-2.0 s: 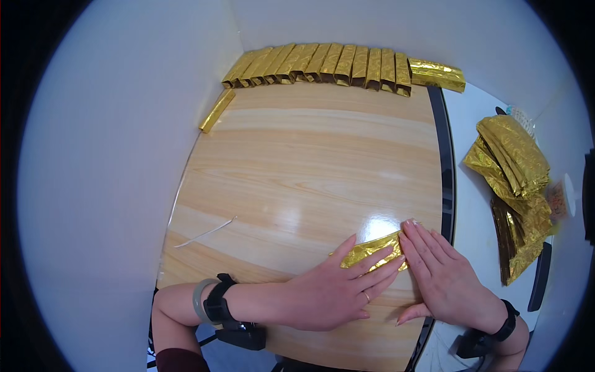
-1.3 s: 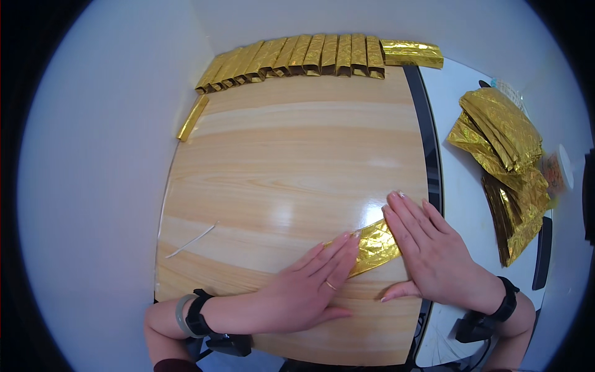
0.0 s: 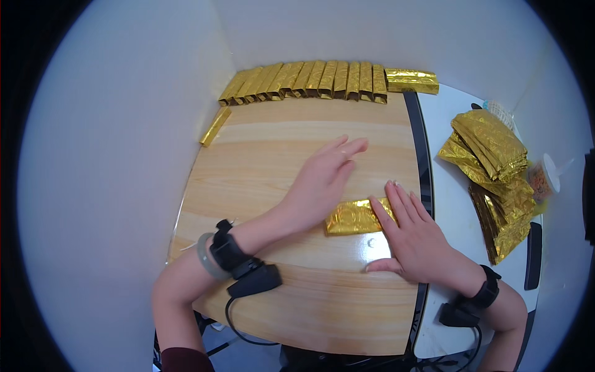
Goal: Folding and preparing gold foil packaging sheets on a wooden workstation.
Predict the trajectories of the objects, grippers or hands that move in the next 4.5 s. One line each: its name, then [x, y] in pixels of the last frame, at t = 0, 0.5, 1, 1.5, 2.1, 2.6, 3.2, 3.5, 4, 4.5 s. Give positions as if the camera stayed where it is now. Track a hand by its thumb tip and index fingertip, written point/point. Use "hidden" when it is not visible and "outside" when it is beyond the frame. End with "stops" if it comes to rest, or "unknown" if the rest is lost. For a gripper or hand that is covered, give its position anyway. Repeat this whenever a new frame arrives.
left hand: [353, 167]/[364, 140] [369, 185]/[361, 154] [365, 194]/[373, 159] [362, 186]/[352, 150] [347, 182]/[341, 144] [412, 178]/[395, 143] [348, 178]/[349, 139] [355, 183]/[356, 141] [338, 184]/[327, 146] [346, 231]/[354, 204]
right hand: [366, 271]/[375, 203] [364, 262]/[387, 193] [365, 263]/[378, 188] unknown

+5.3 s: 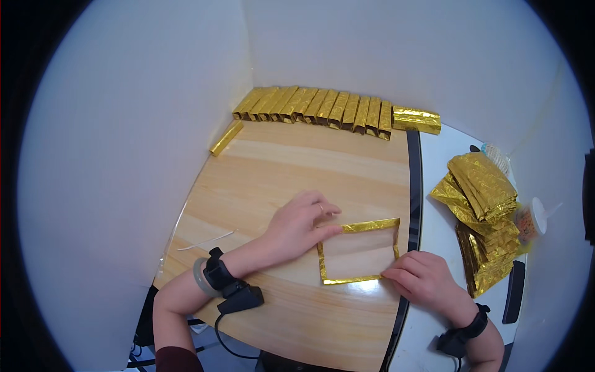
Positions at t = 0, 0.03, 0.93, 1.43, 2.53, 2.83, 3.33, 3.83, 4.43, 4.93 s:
gold foil sheet: [359, 252] [359, 254] [361, 260] [358, 263] [358, 260] [359, 266] [362, 271] [359, 264] [358, 268] [359, 261]
left hand: [338, 229]/[336, 221] [338, 226]/[336, 215] [327, 280]/[325, 273] [323, 280]/[324, 276] [323, 278]/[323, 272] [314, 285]/[328, 275] [315, 297]/[342, 280] [323, 297]/[338, 281] [317, 306]/[325, 282] [348, 320]/[359, 279]
right hand: [395, 280]/[389, 273] [395, 281]/[389, 275] [393, 276]/[394, 269] [395, 276]/[397, 272] [395, 269]/[401, 256] [396, 269]/[401, 259] [403, 290]/[391, 260] [376, 306]/[382, 269] [363, 325]/[379, 271] [357, 329]/[380, 271]

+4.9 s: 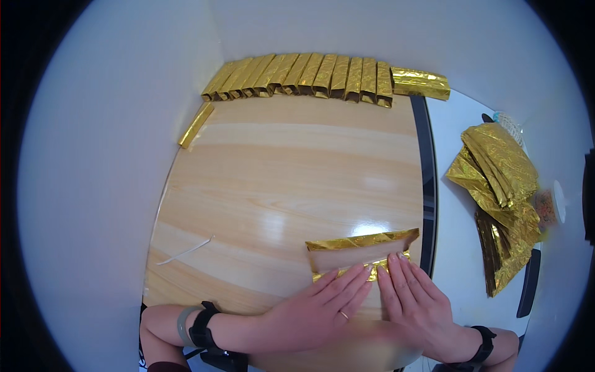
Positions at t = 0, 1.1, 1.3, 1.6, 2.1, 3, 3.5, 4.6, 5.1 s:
gold foil sheet: [362, 259] [362, 256] [363, 256] [363, 254] [362, 257] [352, 275] [341, 272] [342, 264] [341, 262]
left hand: [352, 330]/[363, 283] [312, 326]/[333, 288] [313, 324]/[334, 287] [313, 321]/[333, 286] [309, 300]/[324, 279] [323, 296]/[351, 255] [313, 276]/[344, 258] [301, 287]/[300, 280] [306, 284]/[306, 279]
right hand: [364, 337]/[388, 271] [381, 329]/[405, 269] [376, 328]/[404, 269] [341, 344]/[356, 281] [384, 329]/[399, 279] [416, 264]/[404, 233] [394, 267]/[386, 260] [388, 260]/[391, 252] [382, 247]/[394, 241]

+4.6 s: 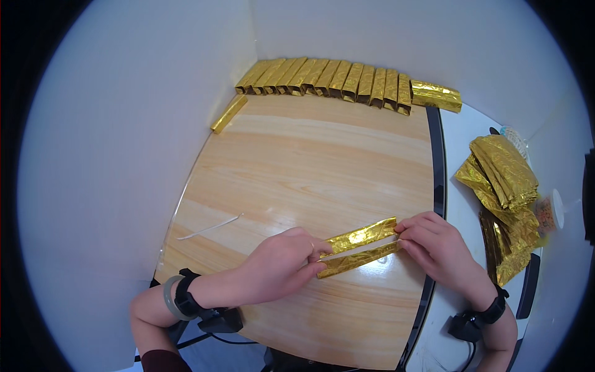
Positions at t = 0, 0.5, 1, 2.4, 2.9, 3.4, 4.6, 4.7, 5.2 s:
left hand: [320, 269]/[321, 261] [325, 266]/[327, 261] [327, 266]/[350, 252] [356, 269]/[375, 223] [356, 273]/[375, 224] [354, 271]/[372, 227] [361, 277]/[379, 231] [362, 276]/[380, 230] [361, 283]/[380, 229]
right hand: [401, 248]/[405, 241] [396, 237]/[407, 231] [394, 229]/[407, 222] [376, 266]/[395, 212] [374, 271]/[395, 210] unknown

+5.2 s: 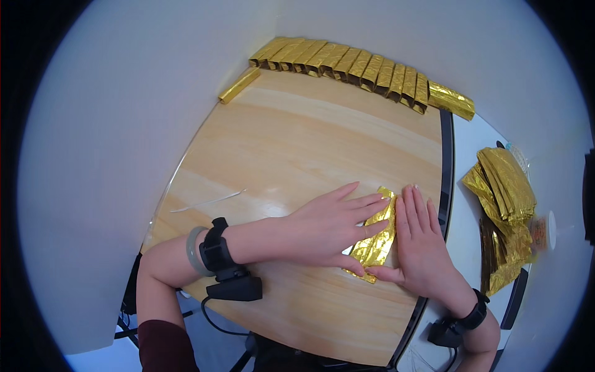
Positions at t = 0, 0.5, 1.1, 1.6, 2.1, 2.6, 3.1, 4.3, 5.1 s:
left hand: [361, 274]/[385, 222] [357, 269]/[386, 223] [356, 270]/[383, 223] [335, 290]/[363, 247] [324, 268]/[357, 257] [346, 263]/[380, 237] [348, 262]/[366, 239] [348, 266]/[367, 246] [339, 273]/[362, 255]
right hand: [367, 270]/[404, 200] [369, 267]/[400, 199] [369, 253]/[376, 181] [363, 265]/[372, 184] [362, 271]/[371, 186] [360, 271]/[373, 184] [360, 276]/[377, 181] [372, 262]/[380, 191] [369, 275]/[380, 192]

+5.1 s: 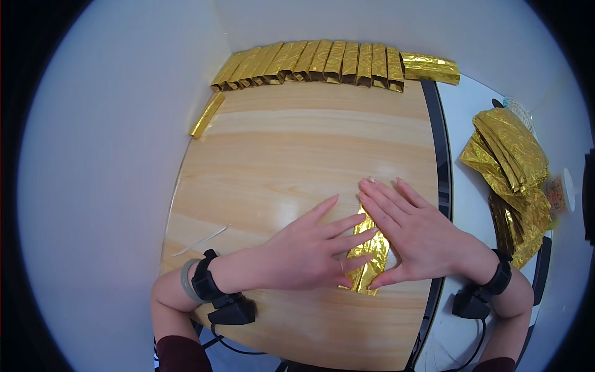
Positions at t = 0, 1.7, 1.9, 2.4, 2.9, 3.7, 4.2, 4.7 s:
gold foil sheet: [367, 249] [375, 242] [374, 240] [370, 245] [367, 246] [366, 247] [369, 247] [374, 260]
left hand: [342, 284]/[363, 263] [345, 293]/[356, 266] [348, 292]/[362, 262] [352, 237]/[361, 223] [357, 209]/[341, 192] [335, 276]/[334, 273] [352, 295]/[350, 279] [339, 290]/[353, 274]
right hand: [372, 284]/[368, 195] [360, 312]/[336, 234] [361, 297]/[342, 221] [367, 274]/[359, 191] [364, 274]/[358, 188] [363, 272]/[359, 187] [363, 269]/[359, 186] [396, 293]/[402, 223]

